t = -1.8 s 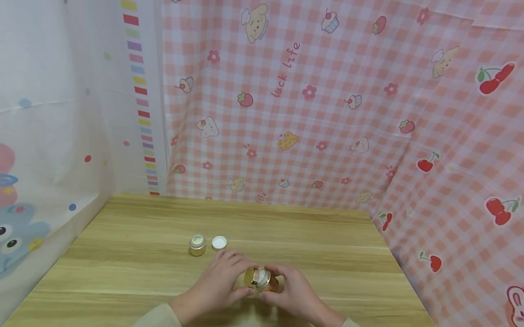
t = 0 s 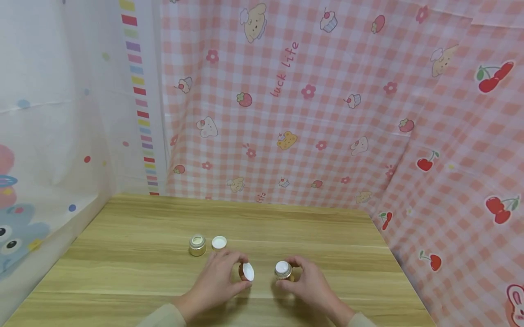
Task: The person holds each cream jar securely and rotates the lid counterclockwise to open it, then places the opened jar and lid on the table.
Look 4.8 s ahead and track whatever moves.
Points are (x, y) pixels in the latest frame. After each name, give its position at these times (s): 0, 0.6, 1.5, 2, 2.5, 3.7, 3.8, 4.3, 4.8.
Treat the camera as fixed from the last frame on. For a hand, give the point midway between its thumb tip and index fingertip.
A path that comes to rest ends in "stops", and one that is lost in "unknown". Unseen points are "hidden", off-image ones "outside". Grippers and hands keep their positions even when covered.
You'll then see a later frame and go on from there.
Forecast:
small amber cream jar with white inner seal: (283, 271) (284, 261) (283, 251) (284, 253) stops
gold jar lid with white lining: (246, 272) (252, 251) (258, 248) stops
left hand: (249, 268) (254, 248) (259, 246) stops
right hand: (277, 268) (278, 259) (278, 250) stops

